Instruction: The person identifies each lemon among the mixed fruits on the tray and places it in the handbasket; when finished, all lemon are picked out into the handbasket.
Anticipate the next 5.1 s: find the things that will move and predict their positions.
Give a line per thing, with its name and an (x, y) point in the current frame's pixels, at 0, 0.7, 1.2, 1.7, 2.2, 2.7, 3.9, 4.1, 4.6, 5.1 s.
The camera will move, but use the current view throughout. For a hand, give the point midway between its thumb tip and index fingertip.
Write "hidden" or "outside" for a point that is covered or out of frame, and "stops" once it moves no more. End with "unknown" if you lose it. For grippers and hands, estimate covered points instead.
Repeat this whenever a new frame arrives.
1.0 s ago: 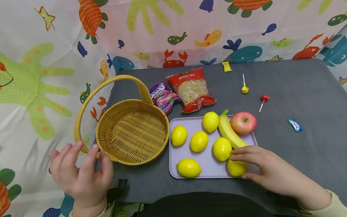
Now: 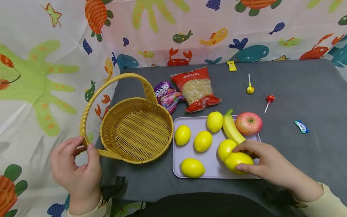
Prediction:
yellow lemon: (239, 163) (149, 140) (146, 150) (144, 153) stops
yellow lemon: (192, 168) (192, 168) (192, 168) (192, 168) (192, 168) (191, 169) (149, 134) (151, 134) (147, 138) (147, 138)
right hand: (234, 160) (148, 135) (146, 151) (148, 145) (191, 165) (190, 171) (153, 133) (154, 134) (154, 130) (202, 125)

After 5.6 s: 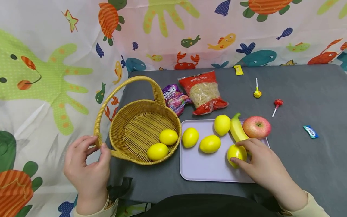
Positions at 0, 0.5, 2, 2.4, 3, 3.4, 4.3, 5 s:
yellow lemon: (236, 156) (235, 154) (162, 143) (162, 146) (153, 152) stops
yellow lemon: (210, 144) (210, 144) (210, 144) (210, 144) (210, 144) (210, 144) (209, 145) (169, 134)
right hand: (234, 154) (231, 154) (159, 146) (158, 149) (171, 134) (204, 136) (207, 145) (168, 135)

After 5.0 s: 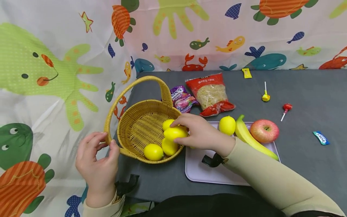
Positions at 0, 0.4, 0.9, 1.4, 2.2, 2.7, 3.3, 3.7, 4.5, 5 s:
yellow lemon: (176, 133) (168, 131) (171, 139) (174, 138) stops
yellow lemon: (196, 138) (196, 138) (196, 138) (196, 138) (196, 138) (196, 139) (177, 124) (154, 133) stops
right hand: (174, 135) (166, 132) (168, 140) (170, 130) (194, 136) (194, 139) (174, 125) (152, 135) (154, 134) (204, 121)

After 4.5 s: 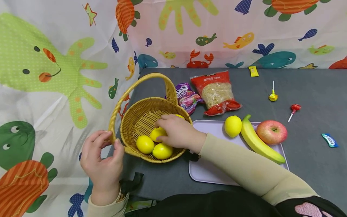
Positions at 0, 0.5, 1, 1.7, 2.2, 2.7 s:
yellow lemon: (233, 126) (233, 126) (229, 129) (200, 125) (171, 142) (171, 144)
right hand: (159, 133) (211, 120) (222, 130) (191, 126) (166, 145) (170, 146)

